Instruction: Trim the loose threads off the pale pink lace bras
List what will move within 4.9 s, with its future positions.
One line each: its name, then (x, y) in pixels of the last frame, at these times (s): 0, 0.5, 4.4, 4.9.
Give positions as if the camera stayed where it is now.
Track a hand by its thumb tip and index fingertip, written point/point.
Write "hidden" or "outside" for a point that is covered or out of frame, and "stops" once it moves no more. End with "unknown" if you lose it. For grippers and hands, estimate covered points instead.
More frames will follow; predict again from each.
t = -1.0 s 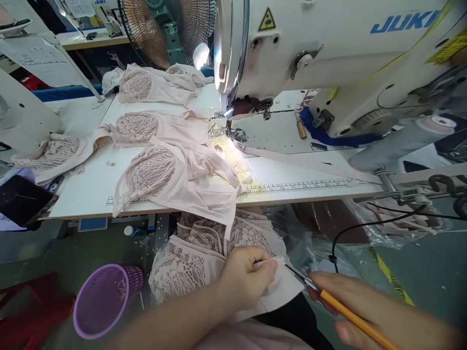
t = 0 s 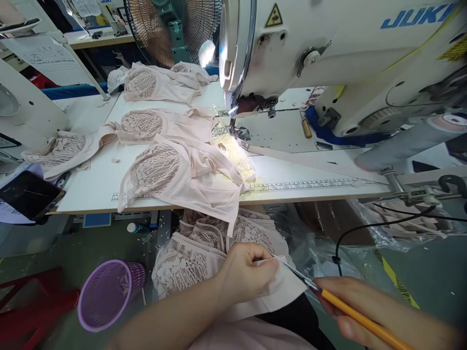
pale pink lace bra: (179, 177) (179, 177) (194, 264) (223, 286)
left hand: (274, 263)/(268, 274) (279, 266)/(277, 275) (86, 271)/(77, 290) (236, 256)/(237, 256)
right hand: (336, 332)/(340, 323) (330, 330)/(325, 313) unknown

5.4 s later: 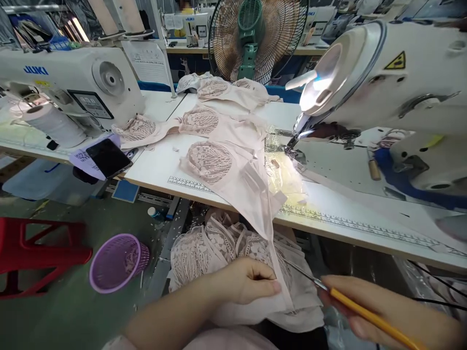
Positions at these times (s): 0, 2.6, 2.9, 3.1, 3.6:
scissors with orange and red handles: (332, 292) (370, 324) (385, 328) (401, 333) (342, 316)
pale pink lace bra: (252, 303) (301, 304) (331, 307) (305, 297) (287, 284)
left hand: (288, 293)/(267, 294) (302, 273)/(291, 243) (324, 281)/(316, 245) (306, 271)/(291, 242) (318, 321)/(348, 310)
right hand: (346, 329)/(323, 305) (339, 303)/(336, 309) unknown

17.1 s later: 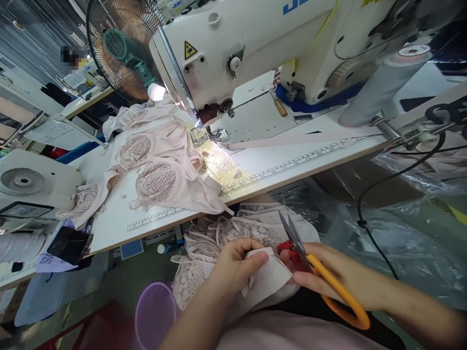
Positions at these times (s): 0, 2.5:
scissors with orange and red handles: (308, 258) (325, 254)
right hand: (287, 271)/(289, 274) (299, 270)/(314, 272)

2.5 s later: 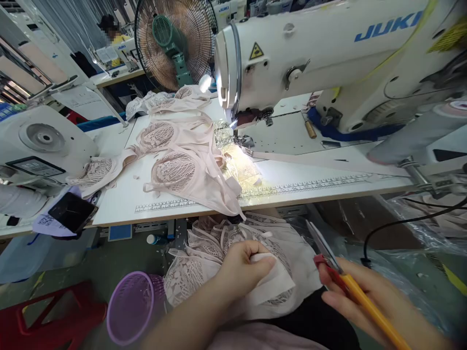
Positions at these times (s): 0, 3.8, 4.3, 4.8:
scissors with orange and red handles: (341, 277) hidden (315, 264) (274, 250)
pale pink lace bra: (191, 178) (250, 291) (242, 297) (232, 297)
left hand: (279, 263)/(270, 265) (255, 260)/(252, 264) (252, 267)/(243, 278) (247, 270)/(237, 282)

